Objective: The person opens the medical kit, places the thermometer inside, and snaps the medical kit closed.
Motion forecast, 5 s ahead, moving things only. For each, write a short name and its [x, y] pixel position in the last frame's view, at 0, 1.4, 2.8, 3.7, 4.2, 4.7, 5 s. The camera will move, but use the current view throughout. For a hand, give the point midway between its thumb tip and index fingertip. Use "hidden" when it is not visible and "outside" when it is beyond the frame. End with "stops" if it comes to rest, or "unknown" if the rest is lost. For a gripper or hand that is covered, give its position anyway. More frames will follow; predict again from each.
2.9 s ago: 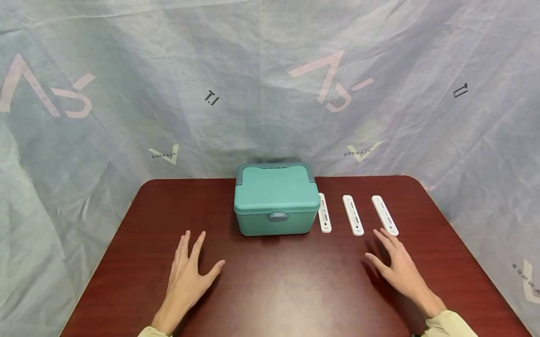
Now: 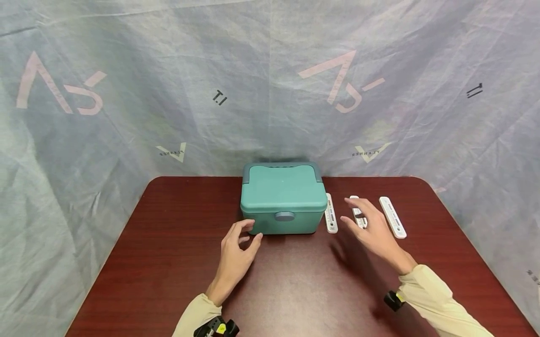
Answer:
left hand: [259, 228] [274, 225] [281, 217] stops
right hand: [345, 210] [324, 200] [314, 202] stops

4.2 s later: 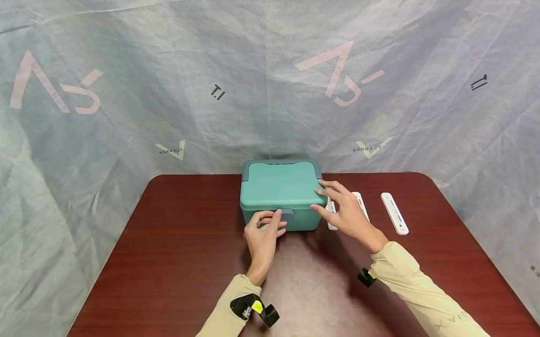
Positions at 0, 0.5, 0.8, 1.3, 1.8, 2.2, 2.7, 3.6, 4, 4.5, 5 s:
left hand: [279, 213] [279, 215] [280, 217] [280, 219] [280, 221] stops

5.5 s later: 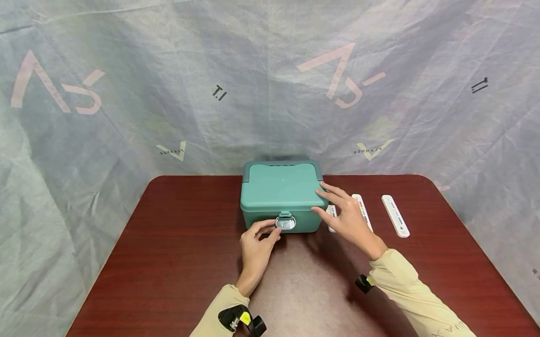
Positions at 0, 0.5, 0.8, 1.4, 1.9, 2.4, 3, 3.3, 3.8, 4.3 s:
left hand: [279, 226] [268, 222] [257, 218] [243, 212] [243, 203] [249, 201] stops

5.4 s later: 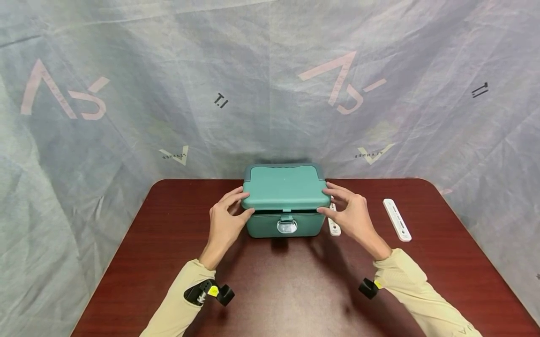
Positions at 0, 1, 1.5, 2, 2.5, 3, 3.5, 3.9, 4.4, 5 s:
left hand: [251, 202] [251, 196] [251, 193] [251, 190] [250, 187] [250, 183] [250, 181] [250, 179] [249, 175] [249, 172]
right hand: [322, 199] [324, 194] [323, 191] [324, 188] [325, 185] [326, 182] [325, 180] [325, 177] [325, 174] [325, 170]

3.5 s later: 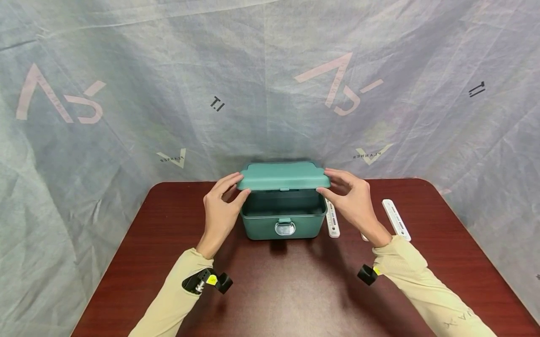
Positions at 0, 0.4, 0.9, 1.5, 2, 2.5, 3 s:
left hand: [247, 183] [247, 181] [246, 177] [246, 174] [245, 171] unknown
right hand: [322, 181] [322, 179] [322, 175] [322, 172] [322, 169] [322, 166] [320, 163]

